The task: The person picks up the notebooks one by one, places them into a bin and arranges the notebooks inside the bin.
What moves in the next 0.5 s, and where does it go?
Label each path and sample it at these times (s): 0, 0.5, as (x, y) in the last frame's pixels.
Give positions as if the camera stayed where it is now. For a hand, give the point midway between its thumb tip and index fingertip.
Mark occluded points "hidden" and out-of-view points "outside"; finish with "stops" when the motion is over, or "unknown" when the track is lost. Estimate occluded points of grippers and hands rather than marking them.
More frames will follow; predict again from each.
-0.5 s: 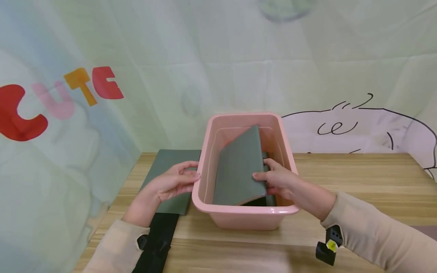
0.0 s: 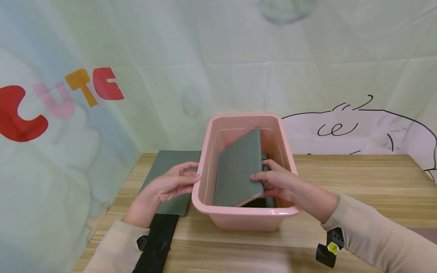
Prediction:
gray-green notebook: (240, 170) (245, 178)

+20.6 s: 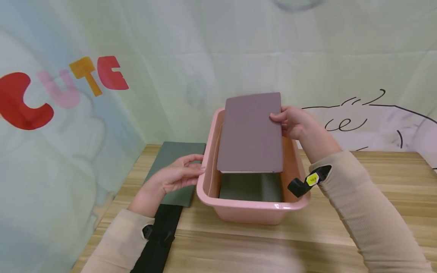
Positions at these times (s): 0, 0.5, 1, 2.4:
mauve notebook: (251, 134) (245, 145) (244, 150) (245, 165)
right hand: (259, 114) (253, 124) (252, 129) (256, 138)

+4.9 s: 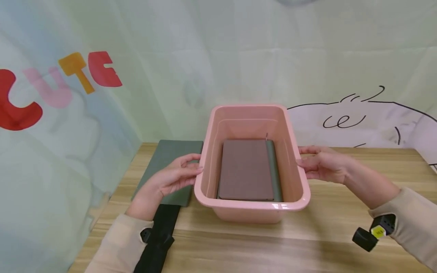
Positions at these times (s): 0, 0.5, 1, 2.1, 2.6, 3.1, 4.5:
left hand: (198, 165) (196, 164) (192, 169) (165, 173) (153, 174) (148, 176) (136, 181)

